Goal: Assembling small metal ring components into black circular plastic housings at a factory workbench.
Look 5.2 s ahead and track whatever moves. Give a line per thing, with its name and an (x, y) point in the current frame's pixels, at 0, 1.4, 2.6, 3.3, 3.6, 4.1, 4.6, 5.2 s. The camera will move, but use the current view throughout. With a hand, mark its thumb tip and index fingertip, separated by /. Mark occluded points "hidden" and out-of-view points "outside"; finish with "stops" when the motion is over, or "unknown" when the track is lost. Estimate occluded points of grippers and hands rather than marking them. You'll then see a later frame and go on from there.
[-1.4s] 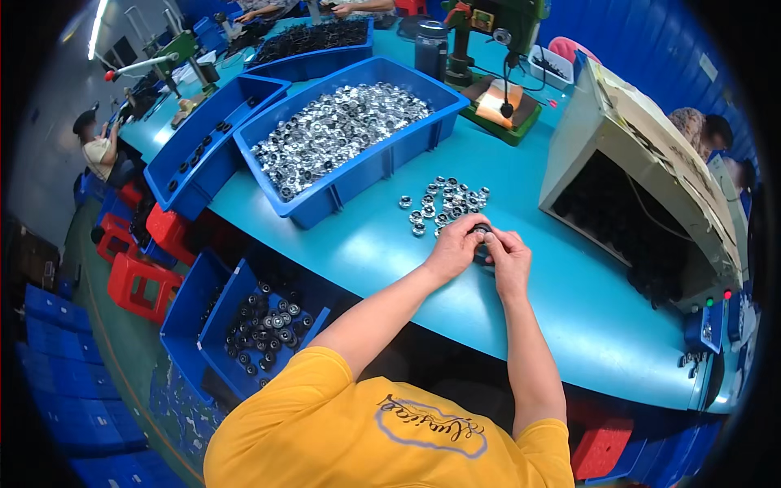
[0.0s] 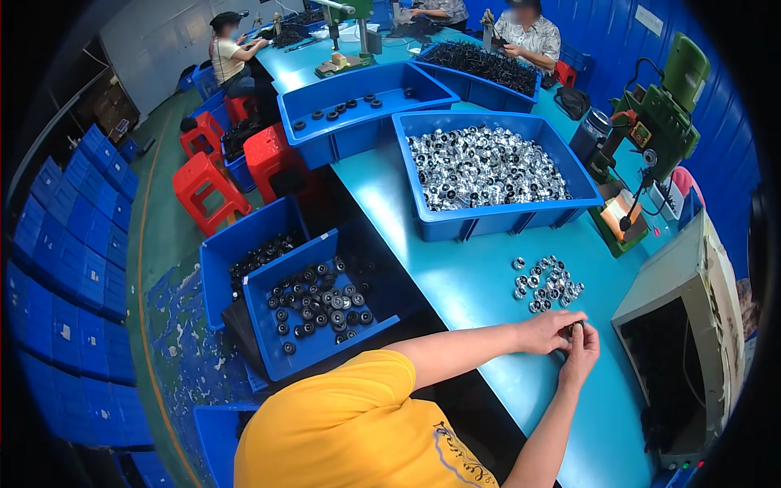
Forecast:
black wheel with metal insert: (570, 329) (569, 330) (565, 328) (569, 324) (565, 319) (572, 326) (570, 329) (549, 329)
left hand: (568, 340)/(585, 320) (567, 331)/(575, 324) (559, 340)/(575, 322) (569, 327)/(578, 322) (567, 321)/(575, 312) (568, 341)/(583, 317) (564, 343)/(576, 324) (541, 337)/(556, 320)
right hand: (577, 329)/(578, 328) (573, 331)/(568, 325) (563, 328)/(569, 327) (574, 330)/(572, 321) (568, 326)/(569, 317) (574, 329)/(574, 319) (579, 329)/(568, 321) (558, 332)/(558, 319)

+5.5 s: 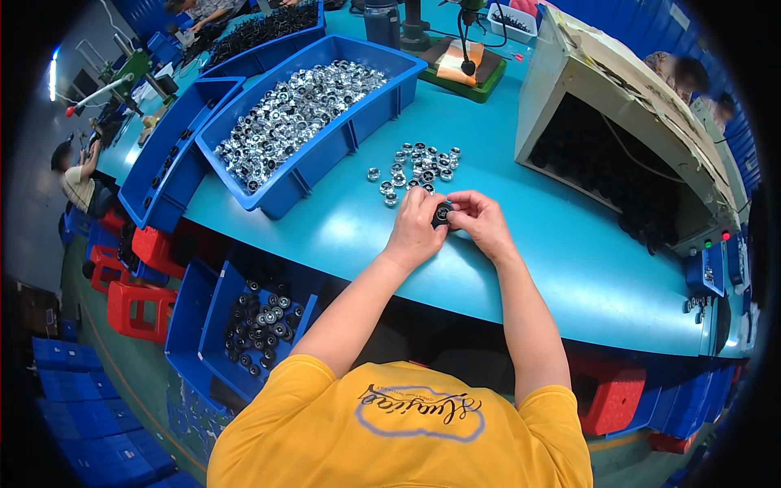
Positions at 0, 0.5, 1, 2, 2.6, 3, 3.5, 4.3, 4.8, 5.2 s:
black wheel with metal insert: (442, 213) (439, 211) (320, 204) (327, 199) stops
black circular housing: hidden hidden hidden hidden (494, 188) (496, 191) (495, 196) (495, 197) (470, 170) (433, 150)
left hand: (443, 223)/(445, 201) (443, 223)/(439, 198) (325, 213)/(312, 191) (503, 225)/(511, 218) (494, 204)/(494, 195) (492, 203)/(493, 201) (486, 197)/(486, 200) (492, 209)/(489, 206) (470, 176)/(466, 179) (430, 152)/(437, 157)
right hand: (450, 215)/(446, 201) (451, 216)/(449, 202) (512, 181)/(512, 176) (578, 177)/(575, 173) (503, 193)/(498, 193) (504, 196)/(496, 195) (489, 206)/(493, 208) (499, 200)/(497, 203) (492, 194)/(491, 191) (467, 161)/(453, 143)

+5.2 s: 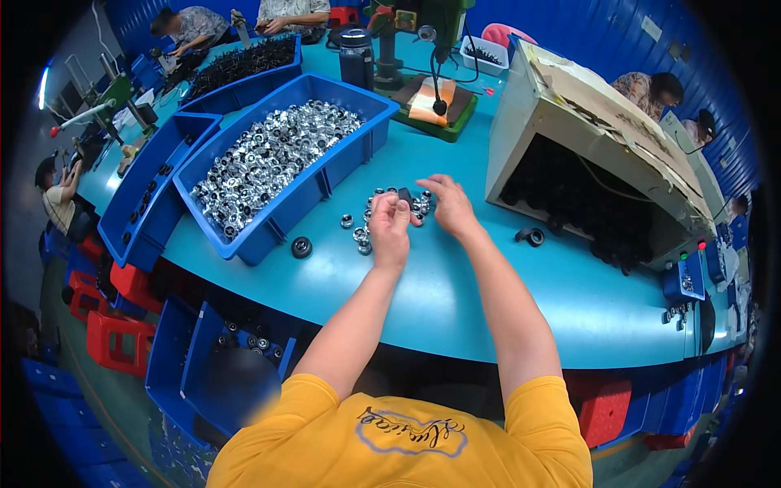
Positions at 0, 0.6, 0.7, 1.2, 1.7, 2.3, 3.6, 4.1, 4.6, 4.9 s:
black circular housing: (404, 198) (442, 220) (447, 224) (445, 227) (445, 232) (455, 232) (452, 231) (445, 231) (452, 235) (452, 237)
shiny metal ring: hidden (459, 223) (457, 225) (450, 234) (446, 236) (456, 234) (454, 234) (444, 233) (453, 238) (452, 239)
left hand: (401, 201)/(408, 204) (434, 215)/(442, 221) (438, 218)/(445, 224) (452, 232)/(449, 226) (445, 233)/(447, 227) (455, 246)/(456, 224) (450, 239)/(453, 221) (446, 233)/(449, 219) (449, 242)/(453, 221) (449, 237)/(457, 223)
right hand: (437, 204)/(424, 187) (454, 234)/(457, 217) (451, 235)/(456, 219) (453, 241)/(458, 226) (448, 239)/(451, 232) (455, 233)/(457, 226) (458, 233)/(455, 225) (454, 236)/(451, 225) (456, 238)/(455, 232) (456, 238)/(456, 234)

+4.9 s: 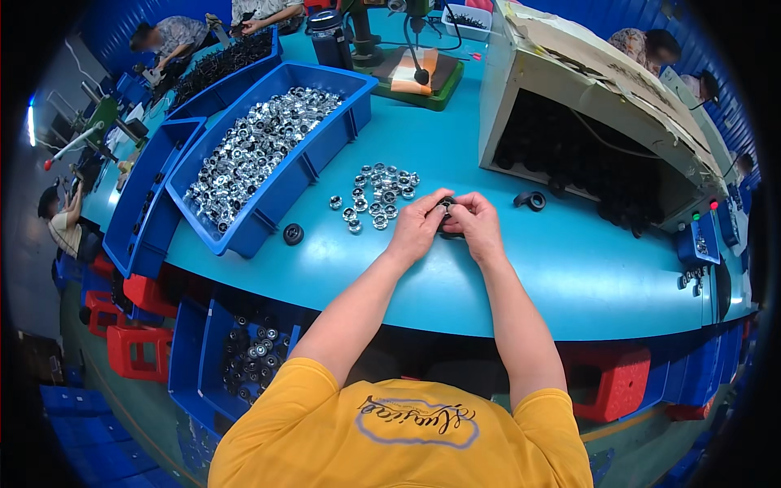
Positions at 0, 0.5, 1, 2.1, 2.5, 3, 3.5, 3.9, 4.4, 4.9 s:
black circular housing: (447, 206) (449, 204) (449, 207) (451, 209) (446, 201) (445, 204) (442, 201) (400, 231) hidden hidden
shiny metal ring: (447, 209) (450, 205) (450, 208) (452, 210) (446, 201) (446, 205) (442, 201) (401, 230) hidden hidden
left hand: (443, 206)/(450, 191) (449, 220)/(453, 190) (447, 222)/(453, 192) (446, 219)/(455, 192) (450, 217)/(448, 188) (446, 217)/(447, 194) (450, 215)/(448, 188) (408, 244)/(399, 223) (257, 341)/(244, 331) (378, 260)/(380, 250)
right hand: (451, 208)/(451, 204) (453, 207)/(450, 198) (453, 209)/(451, 200) (454, 211)/(449, 198) (458, 204)/(451, 193) (456, 208)/(450, 193) (458, 202)/(452, 192) (467, 192)/(462, 188) (465, 196)/(462, 194) (519, 212)/(525, 187)

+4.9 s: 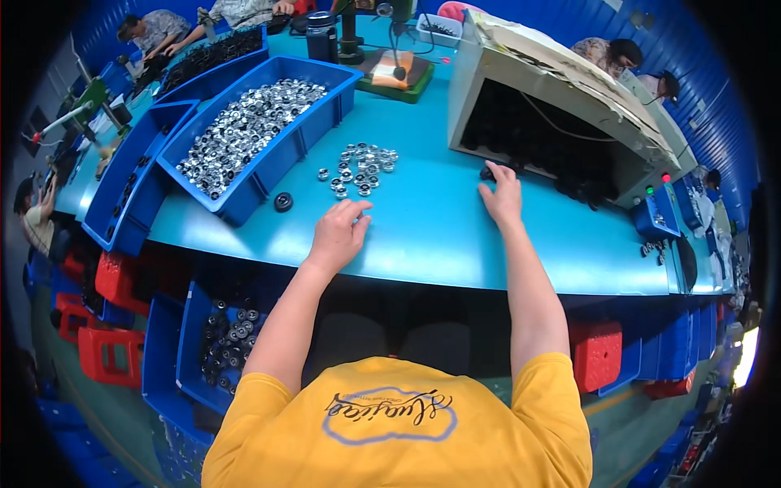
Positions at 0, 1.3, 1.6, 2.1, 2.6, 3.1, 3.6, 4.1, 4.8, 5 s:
black circular housing: (487, 174) (386, 214) (379, 216) (369, 214) (354, 223) (317, 218) (352, 248) (383, 283) (390, 306) (392, 314)
shiny metal ring: hidden hidden hidden hidden hidden (348, 191) (376, 243) (390, 286) (391, 310) (392, 317)
left hand: (363, 221)/(365, 211) (385, 226)/(386, 224) (377, 224)/(379, 224) (364, 218)/(367, 220) (355, 227)/(355, 229) (308, 222)/(321, 218) (342, 249)/(356, 248) (369, 285)/(382, 282) (391, 314)/(389, 302) (392, 319)/(391, 309)
right hand: (485, 188)/(489, 166) (387, 222)/(386, 222) (379, 226)/(385, 226) (378, 217)/(376, 221) (365, 219)/(366, 227) (348, 201)/(346, 186) (369, 256)/(376, 234) (385, 300)/(395, 281) (398, 319)/(396, 302) (395, 325)/(397, 309)

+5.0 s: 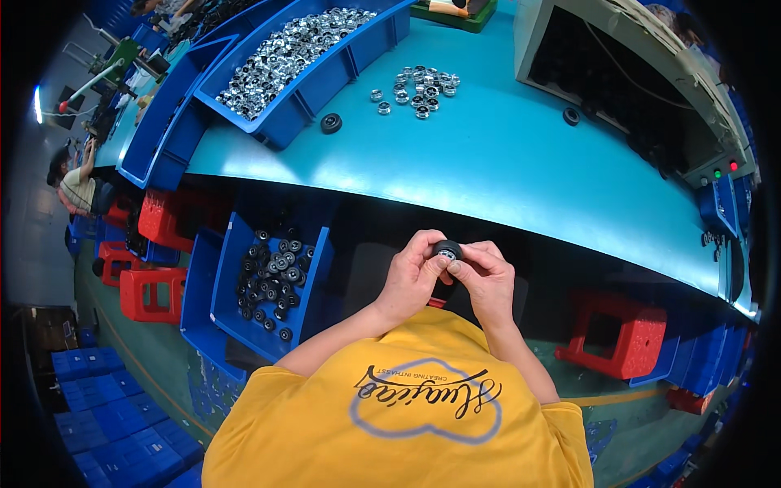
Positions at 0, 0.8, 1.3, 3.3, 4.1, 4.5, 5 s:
black circular housing: (447, 251) (442, 255) (442, 264) (440, 268) (440, 268) (440, 273) (429, 265)
shiny metal ring: (447, 255) (441, 259) (442, 266) (439, 271) (440, 268) (442, 274) (429, 265)
left hand: (446, 257)/(446, 246) (440, 270)/(441, 240) (435, 280)/(438, 251) (436, 274)/(443, 257) (442, 285)/(445, 255) (439, 283)/(444, 258) (433, 279)/(428, 259)
right hand: (449, 265)/(453, 247) (440, 260)/(441, 250) (437, 265)/(438, 263) (442, 274)/(442, 266) (446, 273)/(444, 265) (445, 273)/(441, 266) (449, 267)/(444, 260)

